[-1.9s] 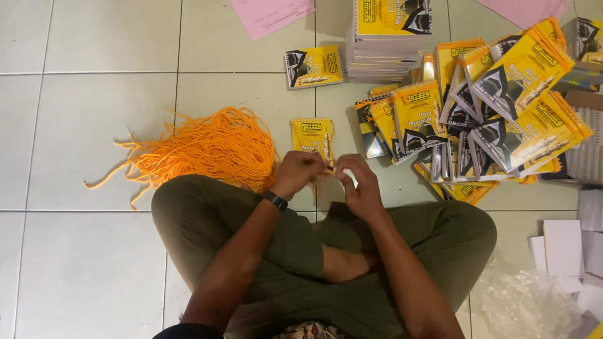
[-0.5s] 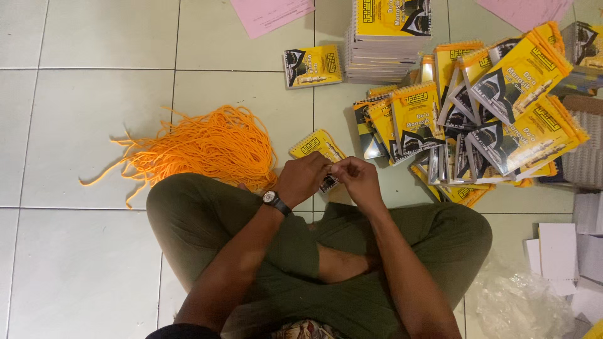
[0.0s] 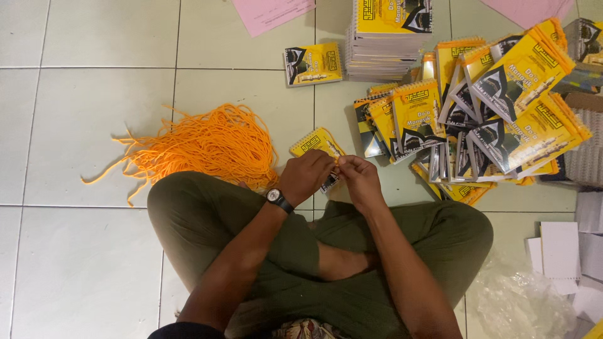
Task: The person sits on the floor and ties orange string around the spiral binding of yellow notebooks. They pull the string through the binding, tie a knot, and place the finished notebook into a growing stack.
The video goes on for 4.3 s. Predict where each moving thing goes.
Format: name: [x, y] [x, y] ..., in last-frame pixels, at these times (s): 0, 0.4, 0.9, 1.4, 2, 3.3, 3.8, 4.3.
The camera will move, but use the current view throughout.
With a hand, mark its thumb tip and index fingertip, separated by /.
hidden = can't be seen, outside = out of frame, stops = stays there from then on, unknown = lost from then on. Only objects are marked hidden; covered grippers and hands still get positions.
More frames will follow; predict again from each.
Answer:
orange string: [336, 164] [329, 163] [328, 162] [330, 166] [332, 172] [325, 168] [327, 167] [327, 173]
left hand: [332, 165]/[332, 161] [326, 160]/[324, 159] [325, 162]/[323, 160] [328, 168]/[327, 164] [330, 178]/[328, 175] [324, 172]/[324, 166] stops
right hand: [339, 160]/[335, 163] [332, 164]/[331, 163] [331, 161]/[331, 159] [335, 165]/[332, 175] [336, 164]/[334, 177] [332, 172]/[327, 157] [335, 168]/[331, 164] [326, 174]/[323, 169]

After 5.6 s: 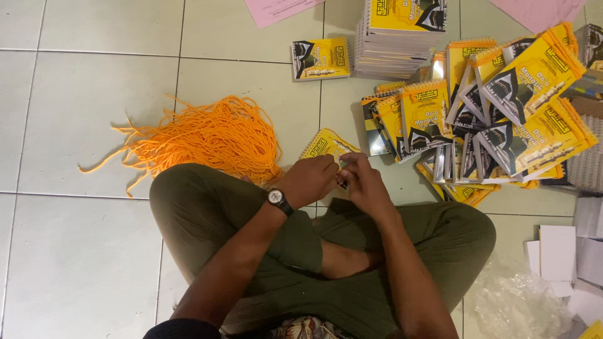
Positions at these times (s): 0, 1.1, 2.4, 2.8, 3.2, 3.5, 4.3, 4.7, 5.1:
yellow spiral notebook: [329, 157] [333, 160] [286, 151] [270, 188] outside [322, 302] [328, 279] [314, 252] [299, 250]
orange string: [339, 167] [345, 167] hidden [411, 183] [382, 236] [331, 195] [331, 225] [301, 214] [290, 216]
left hand: [337, 179]/[334, 171] [333, 178]/[339, 156] [288, 129]/[275, 135] [258, 163]/[256, 168] [341, 318]/[351, 311] [349, 277]/[344, 277] [345, 254]/[345, 253] [311, 218]/[312, 192] [287, 217]/[290, 202]
right hand: [345, 172]/[343, 160] [356, 167]/[353, 151] unknown

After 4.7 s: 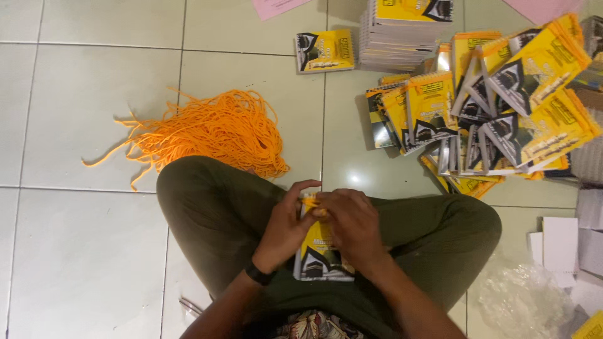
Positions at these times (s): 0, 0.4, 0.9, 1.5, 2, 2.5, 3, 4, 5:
yellow spiral notebook: [325, 240] [310, 239] [310, 235] [310, 230] [317, 225] [338, 208] [352, 201] [440, 109] [439, 110]
orange string: [311, 202] [299, 206] [302, 205] [308, 194] [325, 194] [335, 179] [347, 171] [436, 82] [436, 80]
left hand: [322, 206]/[321, 181] [297, 206]/[299, 192] [299, 204]/[304, 199] [302, 195]/[303, 196] [315, 200]/[326, 192] [325, 182]/[328, 183] [336, 174]/[335, 151] [242, 140]/[243, 147] [294, 167]/[312, 156]
right hand: [321, 207]/[316, 205] [306, 201]/[303, 200] [309, 197]/[308, 197] [318, 196]/[314, 197] [337, 190]/[333, 194] [323, 197]/[330, 192] [359, 189]/[378, 171] [424, 122]/[445, 106] [346, 183]/[332, 191]

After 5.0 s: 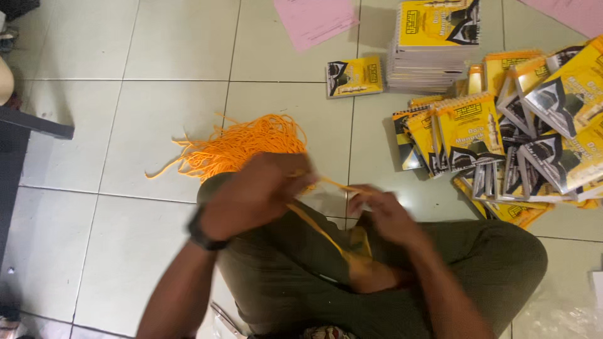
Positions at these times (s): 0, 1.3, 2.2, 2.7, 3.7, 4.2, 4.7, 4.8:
yellow spiral notebook: [354, 76] [354, 76] [364, 75] [360, 115] [373, 162] [377, 156] stops
orange string: [325, 202] [380, 183] [387, 195] [403, 185] [397, 191] [394, 194] stops
left hand: [303, 183]/[321, 174] [344, 175]/[346, 179] [356, 103]/[362, 55] [365, 152]/[335, 94] [386, 187]/[363, 134] [384, 184]/[361, 125] stops
right hand: [365, 202]/[352, 210] [381, 189]/[373, 173] [366, 185]/[364, 189] [414, 154]/[413, 152] [410, 163]/[410, 162] [405, 166]/[404, 170] stops

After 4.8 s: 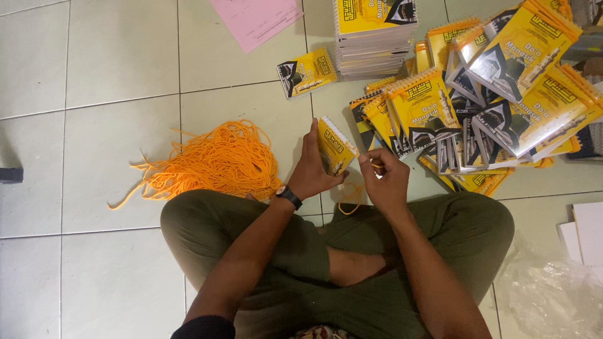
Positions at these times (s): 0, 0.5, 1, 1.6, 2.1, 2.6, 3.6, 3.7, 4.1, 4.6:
right hand: [364, 157]/[364, 163] [360, 155]/[361, 155] [360, 154]/[362, 149] [367, 154]/[371, 138] [369, 155]/[372, 135] [370, 156]/[377, 134] [374, 156]/[381, 138] [375, 157]/[384, 140] [368, 155]/[376, 139] [369, 156]/[380, 142]

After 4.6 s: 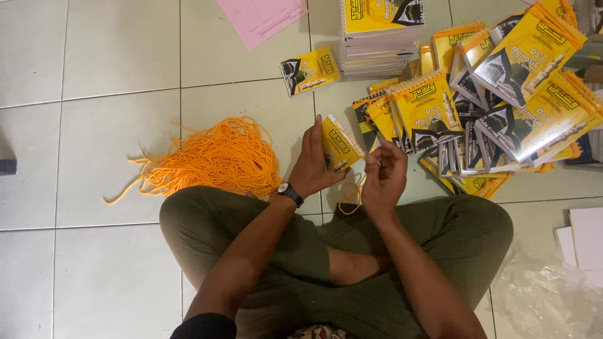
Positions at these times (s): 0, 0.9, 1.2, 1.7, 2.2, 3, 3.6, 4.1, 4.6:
yellow spiral notebook: [340, 147] [341, 148] [341, 148] [341, 148] [341, 148] [341, 147] [337, 160] [312, 172] [302, 168]
orange string: [359, 186] [359, 186] [358, 186] [359, 185] [359, 185] [358, 185] [370, 165] [389, 180] [344, 159]
left hand: [347, 169]/[317, 117] [348, 169]/[317, 117] [348, 169]/[317, 117] [349, 169]/[319, 116] [348, 169]/[318, 116] [347, 169]/[319, 116] [332, 150]/[332, 128] [304, 129]/[304, 123] [288, 122]/[291, 116]
right hand: [372, 157]/[383, 143] [376, 156]/[375, 143] [374, 156]/[377, 142] [371, 156]/[381, 147] [377, 156]/[384, 148] [376, 158]/[379, 146] [359, 156]/[368, 141] [341, 159]/[344, 143] [385, 178]/[378, 172]

